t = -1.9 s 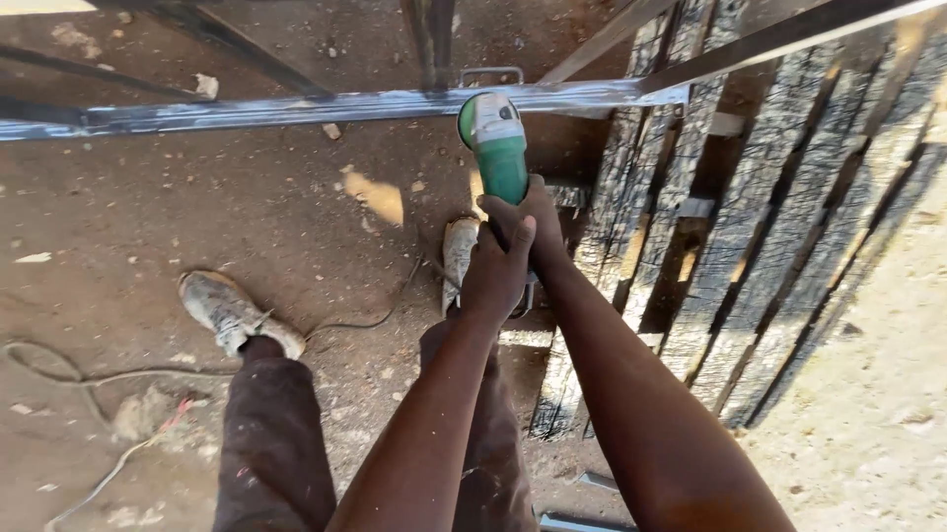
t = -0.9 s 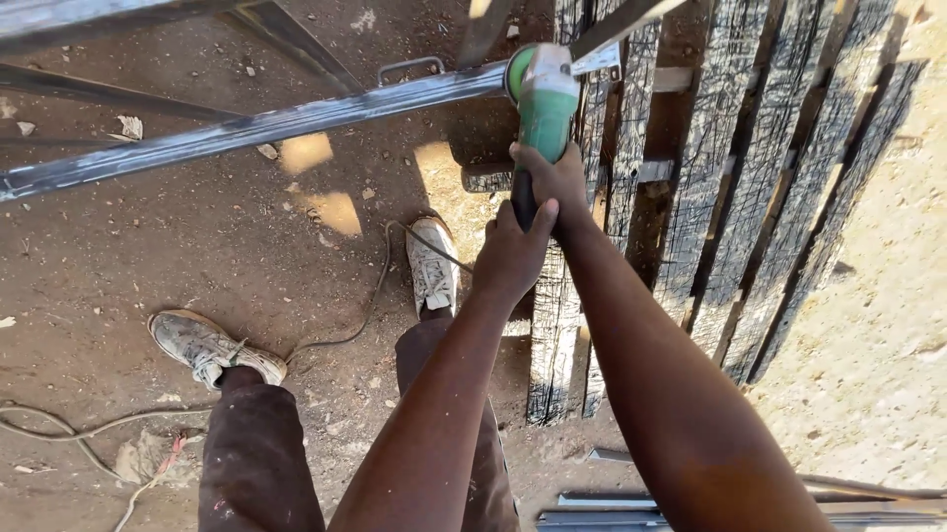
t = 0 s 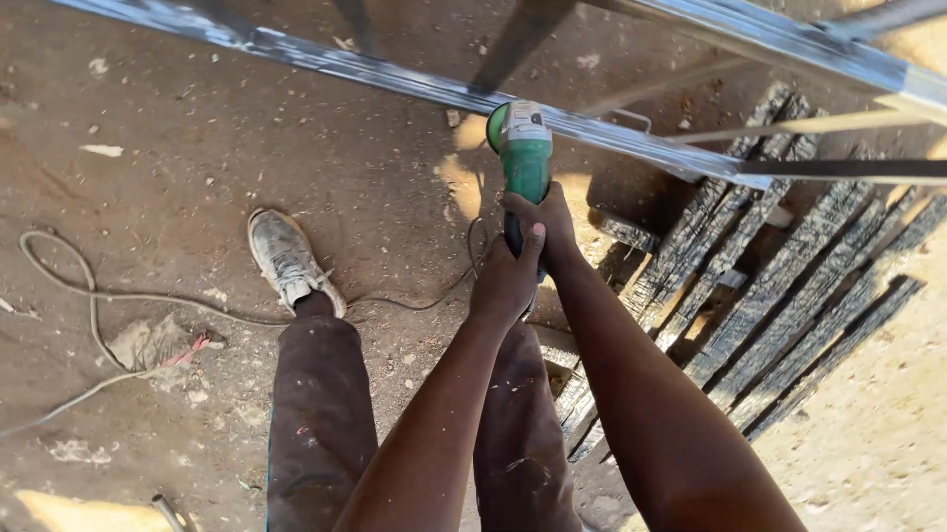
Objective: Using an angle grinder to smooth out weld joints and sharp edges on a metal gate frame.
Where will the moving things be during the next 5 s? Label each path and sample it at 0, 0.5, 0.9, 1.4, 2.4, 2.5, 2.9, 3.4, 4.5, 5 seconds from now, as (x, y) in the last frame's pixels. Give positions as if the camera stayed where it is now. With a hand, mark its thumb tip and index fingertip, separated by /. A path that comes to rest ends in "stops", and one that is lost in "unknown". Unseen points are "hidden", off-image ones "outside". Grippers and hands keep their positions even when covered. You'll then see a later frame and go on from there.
green angle grinder: (524, 168) (356, 143) (286, 106) (273, 91) (279, 104) (272, 123) (263, 101) (250, 93) (129, 55) (126, 87)
left hand: (538, 222)/(510, 240) (351, 191)/(348, 219) (315, 174)/(300, 195) (290, 148)/(269, 177) (287, 192)/(266, 203) (290, 193)/(274, 209) (238, 163)/(266, 203) (224, 160)/(262, 195) (55, 177)/(165, 221) (60, 232)/(166, 263)
right hand: (503, 197)/(530, 193) (337, 176)/(360, 185) (288, 109)/(268, 128) (286, 95)/(263, 119) (278, 111)/(264, 140) (265, 123)/(253, 151) (236, 111)/(248, 141) (212, 104)/(242, 119) (60, 57)/(147, 86) (90, 119)/(127, 128)

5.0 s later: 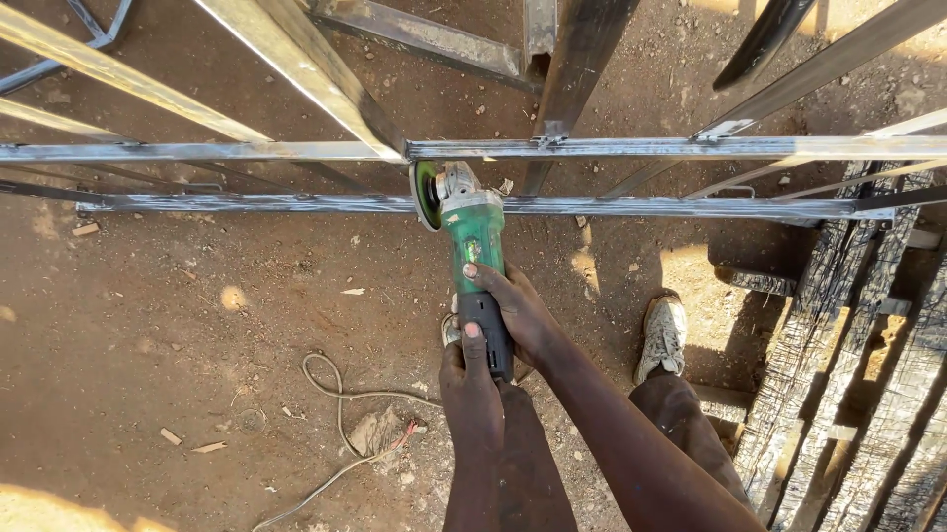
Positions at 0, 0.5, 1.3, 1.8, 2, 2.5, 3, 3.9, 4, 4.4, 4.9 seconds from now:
green angle grinder: (478, 254) (474, 265) (468, 254) (457, 236) (448, 238) (447, 243) (444, 257) (419, 247) (429, 251) (315, 144) (317, 208)
left hand: (468, 327)/(491, 341) (477, 345)/(493, 357) (465, 340)/(477, 355) (463, 328)/(474, 353) (449, 343)/(462, 369) (428, 337)/(448, 384) (409, 360)/(422, 390) (421, 466)/(474, 461) (435, 505)/(455, 445) unknown
right hand: (469, 272)/(465, 274) (478, 288)/(468, 291) (482, 264)/(454, 296) (478, 235)/(444, 271) (470, 241)/(438, 273) (461, 252)/(444, 285) (447, 277)/(445, 293) (404, 318)/(409, 296) (403, 310)/(402, 318) (241, 183)/(291, 256) unknown

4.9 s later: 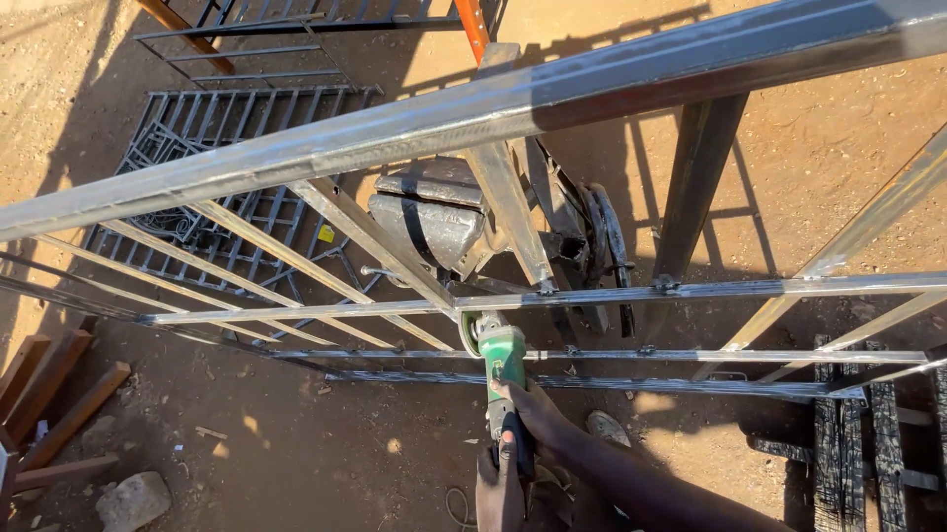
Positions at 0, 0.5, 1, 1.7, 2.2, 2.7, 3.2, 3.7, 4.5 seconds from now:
green angle grinder: (505, 374) (506, 378) (502, 380) (491, 376) (500, 373) (499, 350) (500, 361) (475, 353) (470, 341)
left hand: (503, 428)/(505, 451) (509, 430)/(508, 462) (513, 444)/(505, 472) (512, 442)/(504, 468) (516, 447)/(507, 470) (517, 428)/(506, 441) (514, 439)/(502, 457) (496, 429)/(440, 447) (495, 429)/(472, 445)
right hand: (493, 382)/(494, 392) (494, 387)/(492, 389) (493, 393)/(490, 395) (489, 389)/(485, 394) (499, 387)/(492, 396) (493, 359)/(484, 380) (491, 372)/(486, 384) (466, 373)/(468, 358) (454, 357)/(451, 359)

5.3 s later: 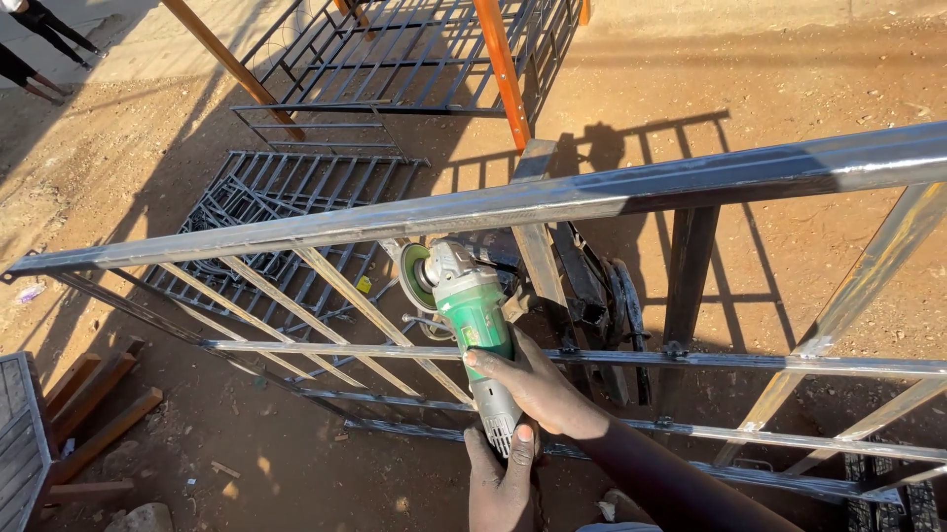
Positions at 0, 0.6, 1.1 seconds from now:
left hand: (521, 425)/(479, 425) (529, 427)/(511, 429) (531, 416)/(478, 422)

